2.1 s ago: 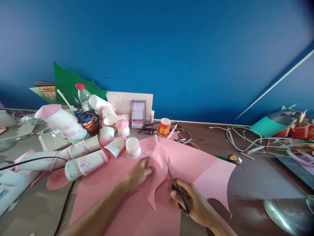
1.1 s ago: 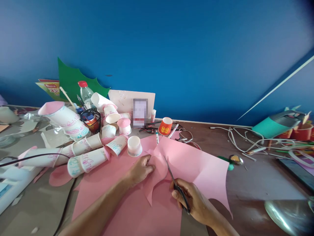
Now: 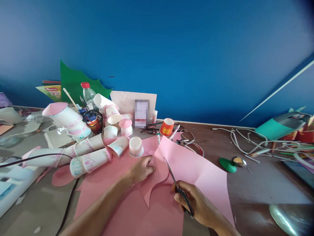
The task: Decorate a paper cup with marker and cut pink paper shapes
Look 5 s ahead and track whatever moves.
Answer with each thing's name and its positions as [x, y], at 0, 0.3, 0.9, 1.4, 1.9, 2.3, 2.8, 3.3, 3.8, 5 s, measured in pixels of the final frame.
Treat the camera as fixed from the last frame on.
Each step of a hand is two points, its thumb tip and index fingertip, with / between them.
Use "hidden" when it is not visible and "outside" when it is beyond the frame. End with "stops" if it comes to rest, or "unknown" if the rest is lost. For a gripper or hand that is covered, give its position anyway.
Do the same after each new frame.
black-handled scissors: [177, 186] [178, 187] [180, 190] [177, 186] [176, 185] [176, 185] [176, 186] [176, 187] [177, 188] [181, 195]
small rounded pink paper piece: [158, 172] [158, 172] [159, 177] [158, 177] [158, 177] [158, 177] [157, 178] [157, 178] [157, 179] [155, 187]
pink paper sheet with scalloped edge: [201, 178] [200, 179] [202, 187] [201, 186] [200, 186] [200, 186] [200, 185] [199, 185] [199, 184] [196, 186]
left hand: [155, 170]/[152, 168] [154, 171]/[152, 168] [156, 176]/[158, 174] [153, 176]/[158, 174] [153, 175]/[156, 173] [153, 175]/[156, 174] [151, 175]/[149, 171] [151, 176]/[149, 172] [150, 176]/[149, 174] [148, 182]/[147, 179]
right hand: [173, 193]/[174, 197] [176, 193]/[173, 196] [176, 197]/[176, 200] [174, 193]/[178, 198] [174, 191]/[176, 196] [173, 193]/[177, 198] [174, 193]/[179, 199] [174, 194]/[178, 200] [173, 197]/[179, 202] [181, 210]/[188, 211]

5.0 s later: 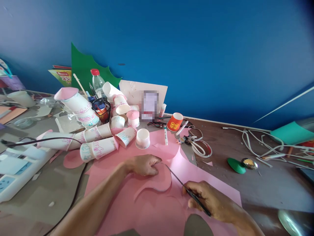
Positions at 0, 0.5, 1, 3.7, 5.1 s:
black-handled scissors: [187, 189] [187, 190] [187, 190] [178, 174] [180, 174]
small rounded pink paper piece: [160, 178] [160, 180] [160, 180] [158, 149] [160, 150]
left hand: [153, 173]/[153, 170] [153, 175]/[154, 173] [152, 175]/[154, 174] [167, 152]/[170, 161] [166, 157]/[166, 171]
right hand: [186, 203]/[193, 205] [188, 204]/[194, 205] [187, 204]/[194, 205] [172, 180]/[171, 179] [172, 180]/[173, 177]

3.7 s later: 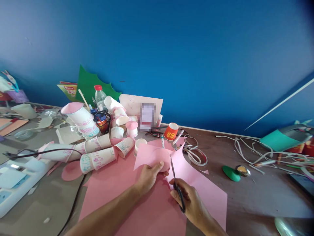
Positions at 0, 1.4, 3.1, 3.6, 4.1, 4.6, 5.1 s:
black-handled scissors: [176, 183] [177, 183] [177, 185] [176, 186] [177, 185] [190, 174] [185, 175]
small rounded pink paper piece: [156, 159] [158, 159] [155, 157] [155, 157] [155, 157] [164, 171] [166, 177]
left hand: [164, 161]/[168, 171] [164, 166]/[164, 181] [160, 166]/[157, 179] [161, 166]/[155, 178] [159, 167]/[154, 177] [164, 186]/[156, 196] [170, 193]/[161, 204]
right hand: [170, 189]/[169, 189] [170, 190]/[171, 187] [170, 192]/[172, 192] [169, 192]/[171, 192] [171, 191]/[172, 192] [183, 177]/[181, 168] [176, 182]/[179, 172]

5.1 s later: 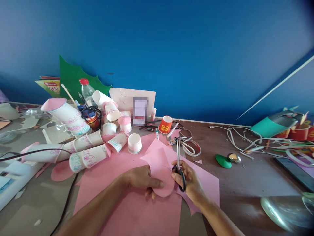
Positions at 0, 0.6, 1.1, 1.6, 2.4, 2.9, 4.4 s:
black-handled scissors: [179, 167] [182, 168] [170, 175] [170, 174] [171, 172] [172, 175] [173, 176]
small rounded pink paper piece: [160, 170] [156, 154] [154, 151] [155, 151] [156, 152] stops
left hand: [164, 185]/[156, 197] [165, 164]/[162, 168] [162, 159]/[160, 166] [164, 161]/[161, 169] [163, 161]/[161, 167] [164, 162]/[161, 170] [161, 168]/[159, 171]
right hand: [170, 174]/[173, 164] [174, 170]/[174, 163] [163, 181]/[163, 175] [163, 179]/[163, 176] [164, 175]/[165, 175] [167, 176]/[166, 178] [167, 179]/[168, 182]

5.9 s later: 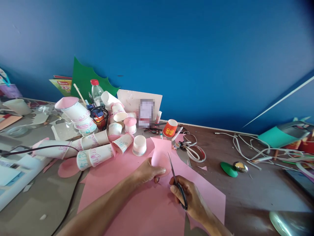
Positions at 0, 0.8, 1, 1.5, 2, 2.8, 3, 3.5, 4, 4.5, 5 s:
left hand: [164, 171]/[160, 173] [167, 168]/[168, 169] [171, 166]/[166, 171] [169, 164]/[164, 173] [169, 165]/[165, 174] [169, 166]/[164, 172] [169, 165]/[164, 172] [167, 167]/[163, 171] [166, 167]/[161, 172] [164, 169]/[159, 175] [165, 171]/[162, 176]

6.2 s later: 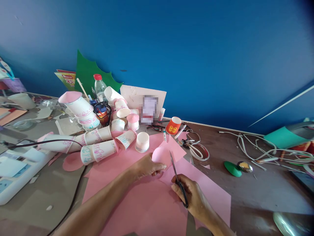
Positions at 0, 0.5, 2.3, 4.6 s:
left hand: [164, 167]/[161, 168] [164, 166]/[160, 166] [170, 160]/[166, 161] [164, 165]/[163, 166]

